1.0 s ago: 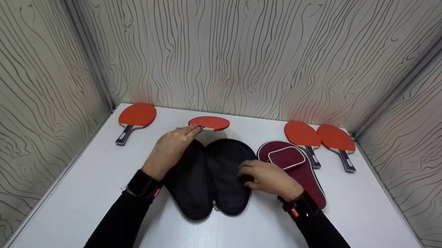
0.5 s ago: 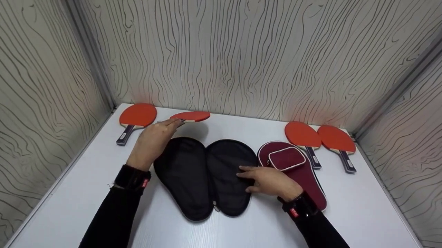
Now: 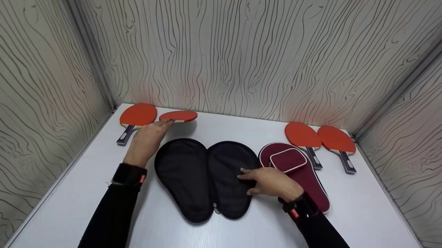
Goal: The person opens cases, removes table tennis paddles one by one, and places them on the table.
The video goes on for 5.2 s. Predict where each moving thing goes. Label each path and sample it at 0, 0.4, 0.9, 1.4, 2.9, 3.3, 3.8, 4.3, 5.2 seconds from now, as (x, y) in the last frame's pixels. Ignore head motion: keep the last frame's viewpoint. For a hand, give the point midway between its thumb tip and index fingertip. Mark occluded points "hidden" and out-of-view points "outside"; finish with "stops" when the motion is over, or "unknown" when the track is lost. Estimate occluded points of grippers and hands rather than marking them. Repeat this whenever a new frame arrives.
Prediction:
black zippered paddle case: (209, 178) (209, 178) (209, 178) (209, 178) (209, 178) (209, 179) (211, 177) (217, 176) (220, 175)
left hand: (175, 132) (170, 133) (171, 142) (172, 147) (171, 147) (171, 150) (180, 142) (203, 136) (217, 150)

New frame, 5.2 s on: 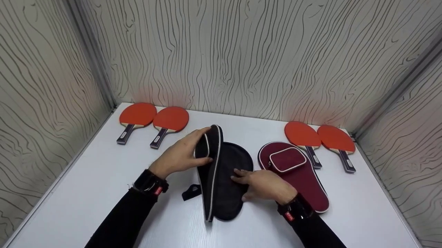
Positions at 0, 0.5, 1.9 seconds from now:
black zippered paddle case: (220, 174) (219, 175) (208, 176)
left hand: (216, 149) (215, 153) (218, 219)
right hand: (244, 195) (242, 193) (256, 175)

